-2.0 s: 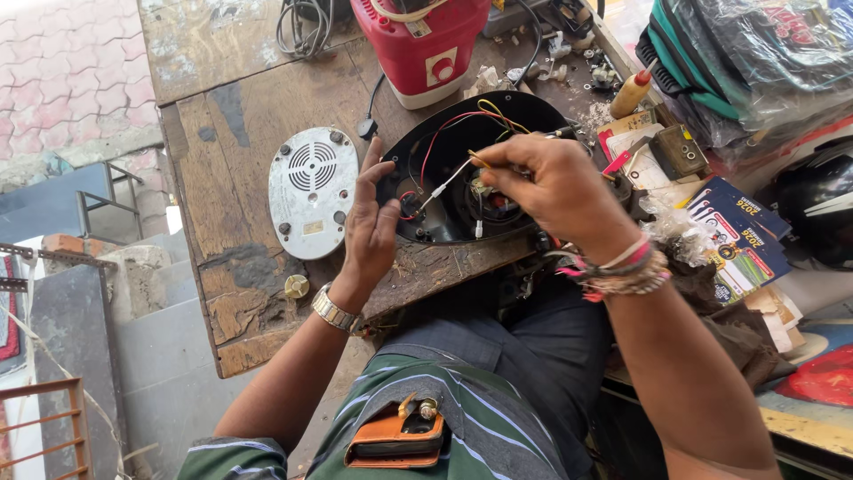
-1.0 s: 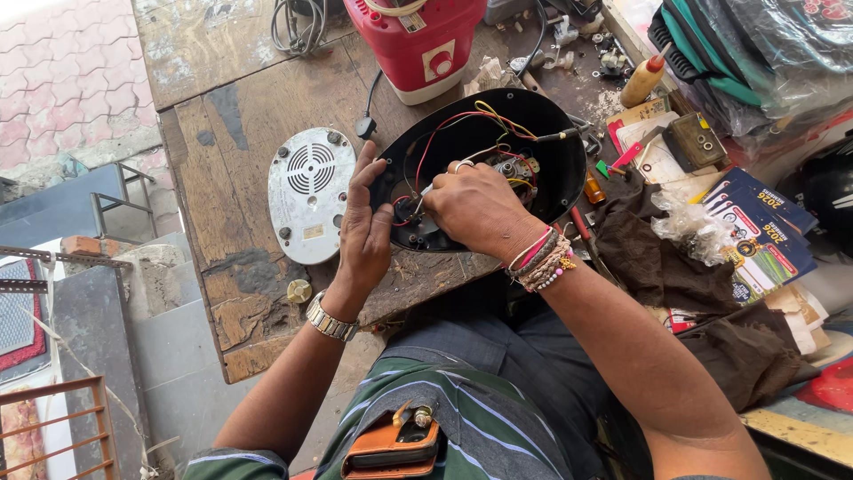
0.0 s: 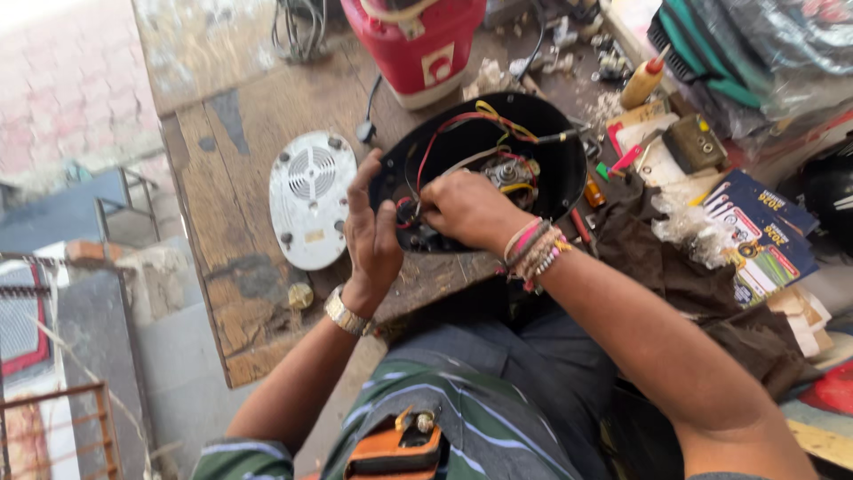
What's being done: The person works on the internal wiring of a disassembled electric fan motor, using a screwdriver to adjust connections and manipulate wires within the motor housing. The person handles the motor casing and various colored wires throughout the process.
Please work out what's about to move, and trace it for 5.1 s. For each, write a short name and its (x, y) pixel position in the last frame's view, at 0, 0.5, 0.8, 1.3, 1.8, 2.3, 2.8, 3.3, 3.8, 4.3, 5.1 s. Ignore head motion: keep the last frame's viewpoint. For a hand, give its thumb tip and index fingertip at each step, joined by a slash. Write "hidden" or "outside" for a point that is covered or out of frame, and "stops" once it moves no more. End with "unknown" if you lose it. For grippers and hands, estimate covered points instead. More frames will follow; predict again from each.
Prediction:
bunch of coloured motor wires with connectors: (462, 155) (444, 177) (454, 170) (463, 164) (463, 162) (454, 168) (449, 165) (450, 153) stops
right hand: (423, 218)/(430, 211) (441, 172)/(433, 167) (489, 106)/(486, 99) (523, 139)/(521, 130) (516, 160)/(514, 156) (467, 200)/(462, 184) (446, 197)/(444, 192) (437, 206)/(440, 203) stops

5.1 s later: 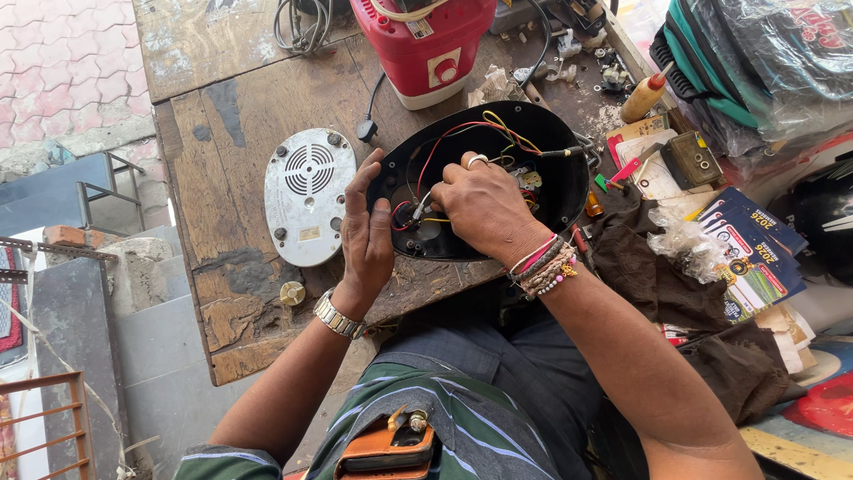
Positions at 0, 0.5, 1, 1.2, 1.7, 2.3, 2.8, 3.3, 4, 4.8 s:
bunch of coloured motor wires with connectors: (458, 153) (460, 155) (470, 163) (469, 162) (467, 158) (470, 178) (467, 174) (463, 173) stops
left hand: (381, 206)/(376, 163) (381, 204)/(375, 162) (383, 205)/(361, 157) (385, 205)/(362, 156) (380, 206)/(371, 159) (381, 204)/(388, 172) stops
right hand: (440, 206)/(442, 204) (437, 205)/(442, 206) (437, 209)/(438, 209) (432, 209)/(435, 210) (431, 210)/(432, 212) (543, 211)/(545, 199) (528, 196)/(531, 202) (525, 197)/(526, 195) (454, 216)/(455, 218) (430, 223)/(430, 222)

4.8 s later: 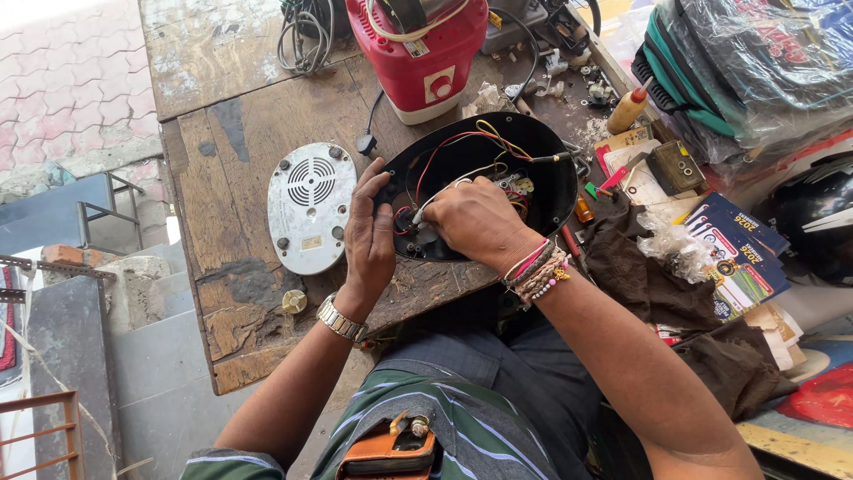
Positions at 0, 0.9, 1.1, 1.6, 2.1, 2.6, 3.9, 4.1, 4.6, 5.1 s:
bunch of coloured motor wires with connectors: (461, 171) (464, 171) (446, 173) (456, 154) (462, 152) (467, 185) (476, 180) (475, 179) (470, 181) (479, 174)
left hand: (385, 208)/(386, 175) (385, 208)/(378, 167) (385, 208)/(378, 166) (386, 207)/(378, 165) (386, 206)/(378, 165) (383, 207)/(382, 174) (482, 133)/(471, 128) (494, 118)/(476, 121) (448, 124)/(452, 122) (471, 238)/(482, 226)
right hand: (431, 225)/(430, 224) (433, 221)/(435, 224) (441, 198)/(437, 200) (428, 216)/(430, 212) (421, 220)/(420, 220) (443, 271)/(438, 249) (463, 311)/(453, 293) stops

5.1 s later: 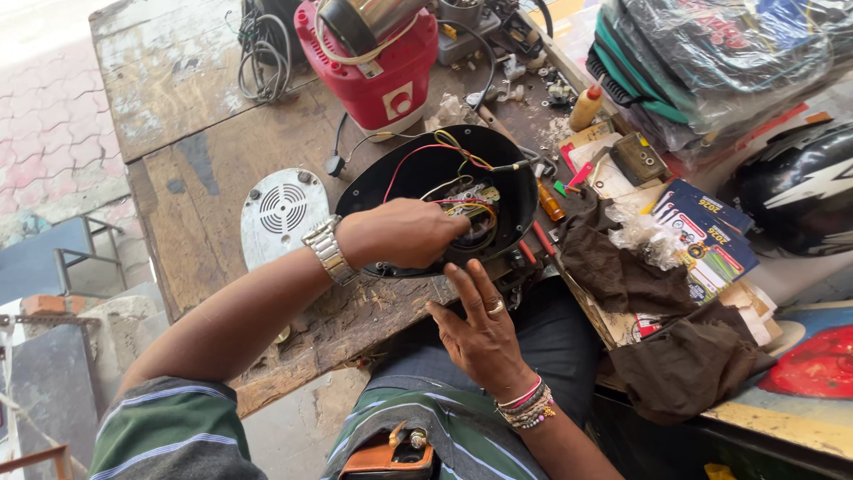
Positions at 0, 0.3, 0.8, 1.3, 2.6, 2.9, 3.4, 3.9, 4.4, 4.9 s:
black oval motor housing: (436, 201) (437, 202) (436, 201) (438, 200) (438, 199) (438, 198) (457, 206) (449, 209) stops
bunch of coloured motor wires with connectors: (440, 184) (451, 166) (440, 187) (446, 184) (441, 191) (434, 188) (440, 196) (418, 196) (424, 201) (435, 203)
left hand: (441, 247)/(450, 234) (453, 241)/(460, 224) (404, 207)/(408, 206) (439, 221)/(447, 211) (404, 125)/(394, 123) (369, 162)/(363, 159) (392, 213)/(389, 205) (324, 188)/(314, 161) (400, 203)/(401, 194) (421, 188)/(426, 176)
right hand: (441, 321)/(430, 305) (441, 320)/(430, 303) (439, 322)/(430, 304) (438, 320)/(430, 303) (440, 318)/(432, 303) (446, 304)/(453, 294) (494, 262)/(471, 241) (428, 208)/(419, 196) (438, 188)/(433, 176) (461, 187)/(461, 174)

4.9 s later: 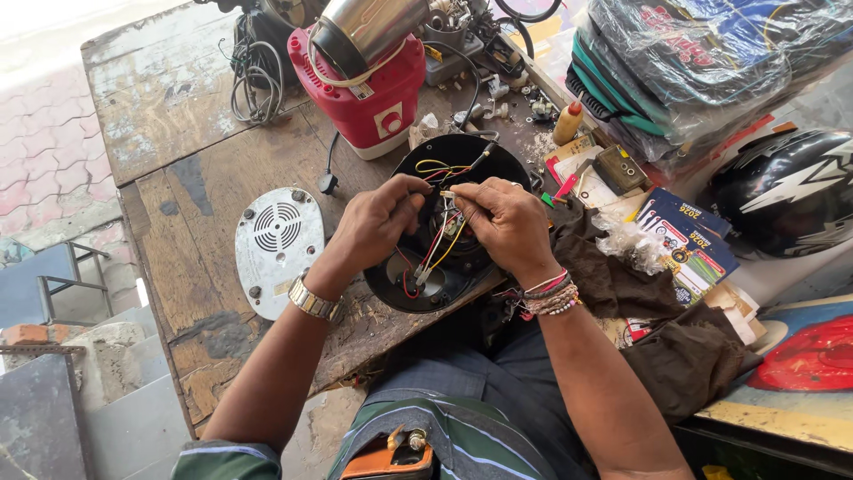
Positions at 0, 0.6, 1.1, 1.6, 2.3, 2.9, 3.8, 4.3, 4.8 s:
left hand: (419, 203)/(423, 192) (433, 208)/(427, 195) (430, 208)/(426, 201) (436, 216)/(431, 208) (403, 198)/(402, 188) (427, 207)/(425, 202) (429, 212)/(428, 205) (427, 208)/(427, 203) (432, 214)/(432, 207)
right hand: (457, 201)/(457, 189) (449, 209)/(448, 195) (449, 212)/(449, 203) (445, 221)/(448, 211) (451, 207)/(452, 200) (453, 213)/(455, 206) (450, 217)/(455, 208) (453, 212)/(455, 204) (449, 217)/(452, 209)

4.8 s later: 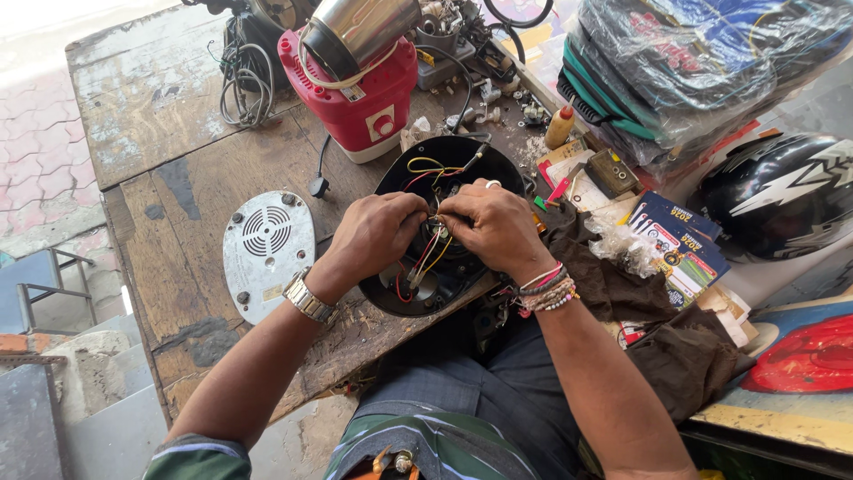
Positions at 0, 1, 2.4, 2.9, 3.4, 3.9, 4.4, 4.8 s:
left hand: (423, 218)/(423, 211) (420, 211)/(422, 207) (405, 206)/(406, 197) (327, 257)/(330, 245) (331, 253)/(338, 247) (378, 255)/(377, 239) (402, 260)/(409, 256) (422, 251)/(420, 249)
right hand: (439, 222)/(443, 213) (446, 215)/(448, 208) (465, 204)/(468, 189) (532, 289)/(541, 278) (505, 326)/(502, 318) stops

